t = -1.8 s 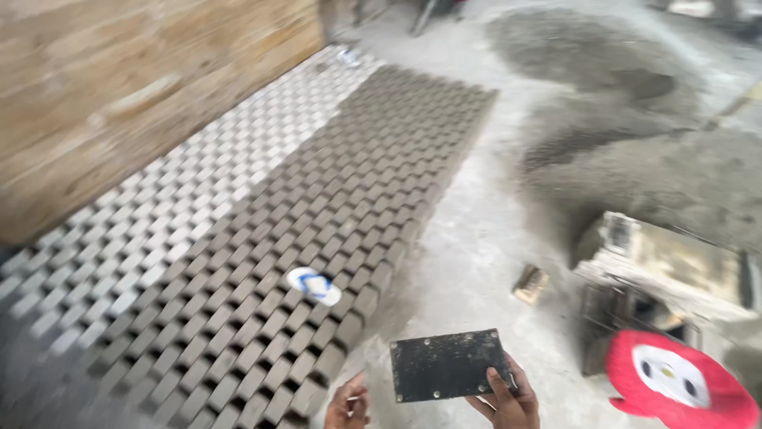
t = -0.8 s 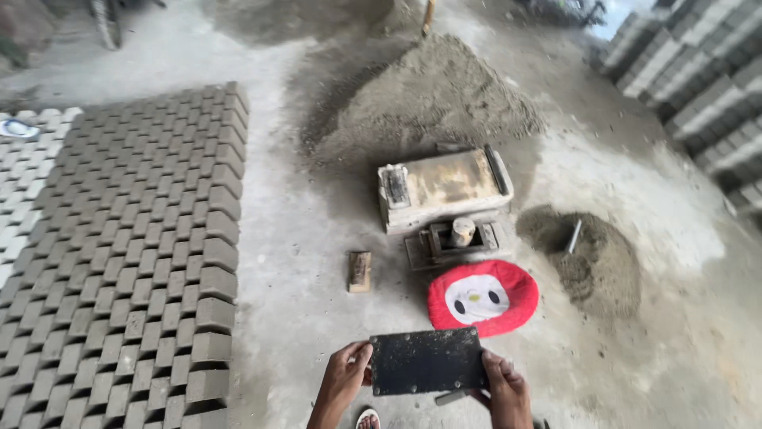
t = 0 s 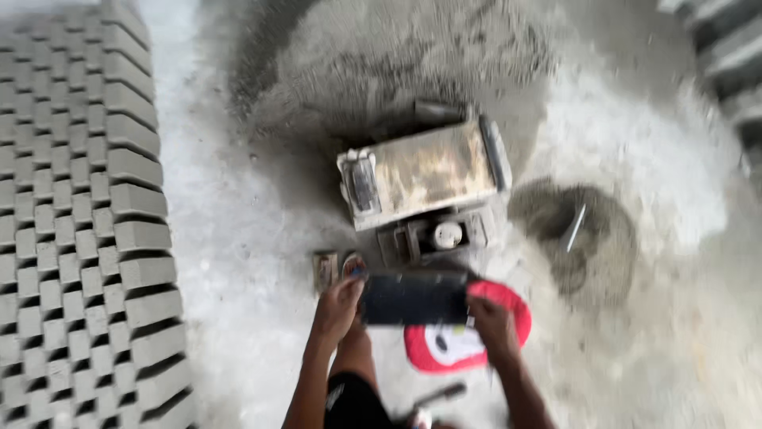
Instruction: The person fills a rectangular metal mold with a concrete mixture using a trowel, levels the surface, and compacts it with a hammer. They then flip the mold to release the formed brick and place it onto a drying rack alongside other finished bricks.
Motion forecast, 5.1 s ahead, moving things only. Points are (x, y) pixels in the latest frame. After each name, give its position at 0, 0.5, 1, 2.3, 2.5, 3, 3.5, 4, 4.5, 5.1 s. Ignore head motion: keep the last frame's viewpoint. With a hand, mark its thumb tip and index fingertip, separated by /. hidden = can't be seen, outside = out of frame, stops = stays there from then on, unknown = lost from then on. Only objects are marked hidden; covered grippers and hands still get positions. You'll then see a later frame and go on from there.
black rectangular base plate: (414, 299) (472, 181) (463, 168) (433, 171) stops
rectangular metal mold with handles: (437, 235) (437, 235) (437, 235) (437, 235) (437, 235) (437, 235) (437, 235) (450, 229) (435, 175) (433, 170)
left hand: (359, 280)/(361, 277) (418, 162)/(419, 166) (422, 173)/(416, 173) (453, 196)/(455, 188) (438, 179)/(437, 166) (437, 192)/(440, 190) (389, 244)/(385, 248) (386, 219)/(393, 229) (372, 166)/(376, 176) (375, 166)/(376, 173)
right hand: (467, 298)/(460, 293) (530, 180)/(522, 180) (499, 154)/(494, 160) (470, 182)/(450, 176) (455, 189)/(447, 169) (461, 181)/(455, 181) (488, 232)/(488, 236) (506, 194)/(498, 205) (485, 144)/(478, 151) (484, 142)/(477, 150)

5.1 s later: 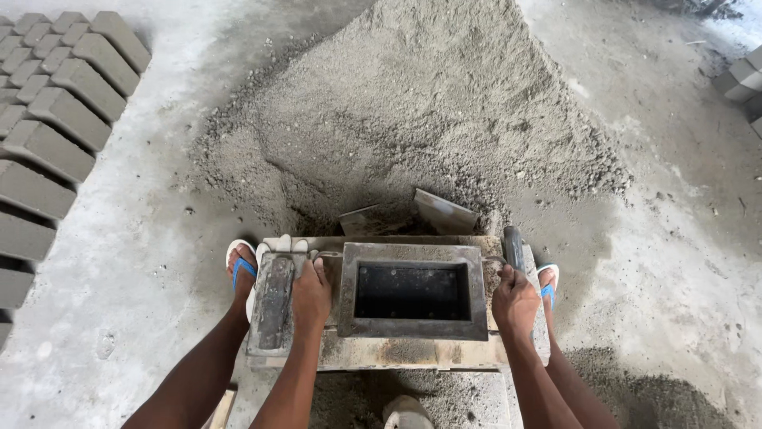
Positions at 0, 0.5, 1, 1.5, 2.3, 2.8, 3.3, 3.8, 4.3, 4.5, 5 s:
small worn scraper board: (371, 220) (371, 220) (371, 220) (371, 220) (371, 220) (371, 220) (366, 231) (387, 221) (346, 151) (328, 113) (352, 183)
small worn scraper board: (445, 212) (445, 212) (445, 212) (445, 212) (445, 212) (445, 212) (439, 216) (433, 202) (456, 185) (459, 138) (426, 154)
left hand: (316, 262)/(320, 272) (315, 260)/(320, 270) (312, 265)/(315, 278) (313, 262)/(318, 275) (310, 269)/(319, 287) (307, 234)/(309, 250) (365, 216)/(359, 221) (385, 214)/(371, 215) (346, 158)/(343, 151) (319, 125)/(315, 123) (357, 186)/(355, 190)
right hand: (506, 266)/(494, 276) (507, 264)/(496, 275) (505, 259)/(497, 274) (505, 260)/(498, 276) (501, 246)/(500, 266) (511, 252)/(509, 274) (447, 213)/(449, 215) (449, 200)/(442, 201) (468, 175)/(470, 180) (470, 142)/(472, 145) (424, 163)/(425, 157)

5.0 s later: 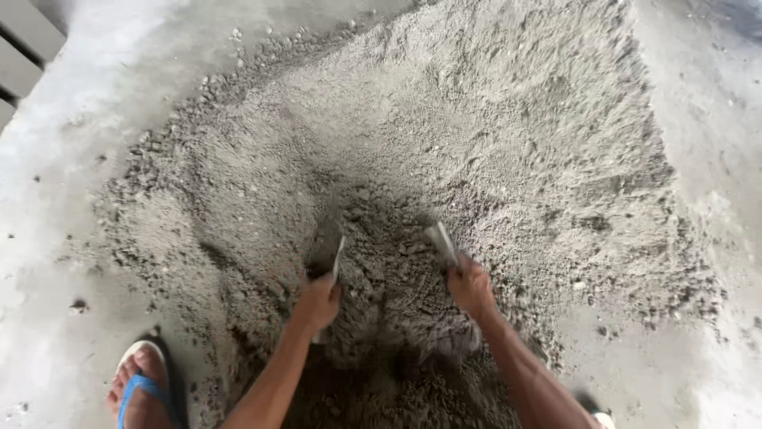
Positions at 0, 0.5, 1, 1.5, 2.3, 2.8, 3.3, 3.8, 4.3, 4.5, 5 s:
small worn scraper board: (332, 280) (342, 329) outside outside outside outside outside outside outside outside outside
small worn scraper board: (449, 256) (473, 327) outside outside (391, 405) outside outside outside outside outside outside
left hand: (338, 291)/(335, 291) (342, 349)/(340, 365) outside outside outside outside outside outside outside outside outside
right hand: (443, 265)/(446, 258) (474, 363)/(481, 337) outside outside outside outside outside outside outside outside outside

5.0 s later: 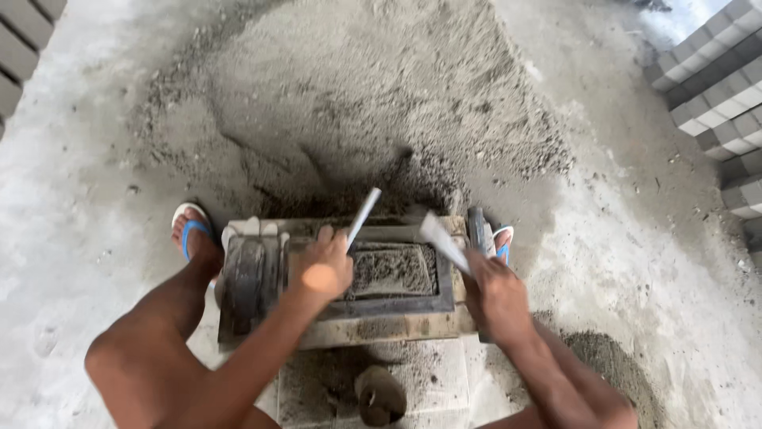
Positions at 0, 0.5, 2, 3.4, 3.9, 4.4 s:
small worn scraper board: (360, 223) (284, 225) (311, 166) stops
small worn scraper board: (446, 243) (506, 267) (384, 148) stops
wooden press block: (191, 382) (191, 382) (191, 382) (381, 262) (377, 258) (375, 251)
dark metal rod: (481, 268) (481, 268) hidden (477, 270) (526, 250) (430, 310)
left hand: (346, 252)/(336, 232) (292, 260)/(296, 236) (129, 348)/(92, 336) (435, 272)/(410, 236) (424, 273)/(408, 243) (352, 270)/(349, 212)
right hand: (465, 270)/(461, 238) (493, 302)/(482, 285) (114, 324)/(96, 302) (463, 252)/(481, 244) (527, 221)/(509, 229) (411, 261)/(415, 274)

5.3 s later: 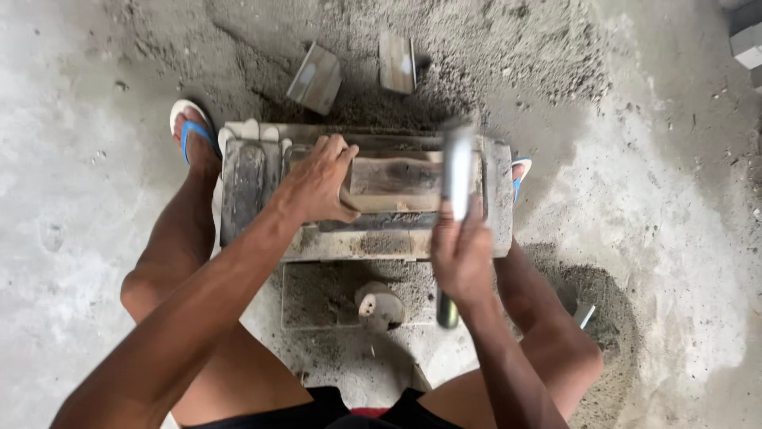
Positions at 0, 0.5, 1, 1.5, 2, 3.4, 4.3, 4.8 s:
wooden press block: (391, 184) (388, 188) (380, 181) (384, 184) (381, 184) (343, 133) (159, 338) (159, 338)
dark metal rod: (452, 223) (463, 214) (437, 211) (420, 216) (416, 249) (475, 174) stops
left hand: (349, 211)/(351, 148) (360, 219)/(354, 145) (367, 216)/(349, 151) (369, 215)/(352, 146) (361, 220)/(350, 148) (349, 159)/(336, 116) (139, 240)/(107, 225) (409, 216)/(387, 181)
right hand: (456, 196)/(447, 200) (442, 165)/(435, 204) (429, 203)/(426, 196) (412, 202)/(405, 230) (412, 206)/(398, 233) (403, 147)/(370, 103) (222, 235)/(188, 212) (399, 190)/(382, 170)

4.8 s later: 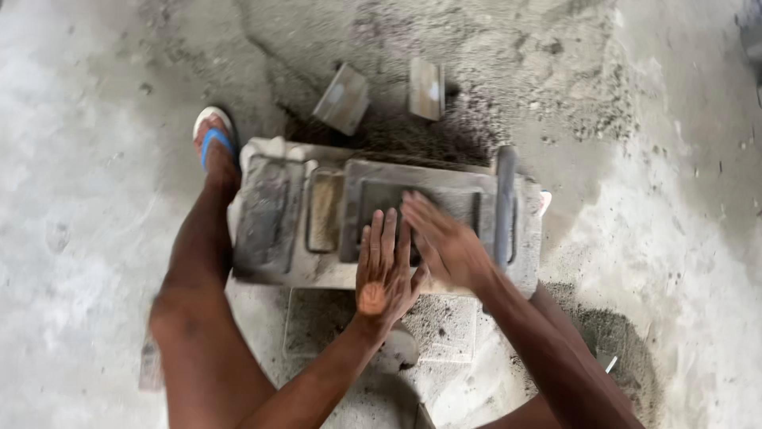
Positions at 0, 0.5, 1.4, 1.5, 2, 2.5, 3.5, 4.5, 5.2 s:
shiny flat metal scraper: (610, 366) (610, 366) (512, 386) (528, 393) (719, 399) (452, 233) (463, 235) (501, 219) (491, 176)
left hand: (430, 262)/(410, 222) (669, 348)/(658, 340) (673, 419)/(626, 400) (681, 414)/(635, 396) (661, 315)/(649, 296) (392, 200)/(388, 169) (399, 208)/(400, 176) stops
right hand: (422, 233)/(406, 209) (621, 402)/(625, 407) (507, 376)/(502, 380) (520, 389)/(516, 388) (673, 399)/(678, 419) (448, 260)/(453, 256) (479, 219)/(530, 194) (500, 233)/(520, 240) (504, 193)/(534, 185)

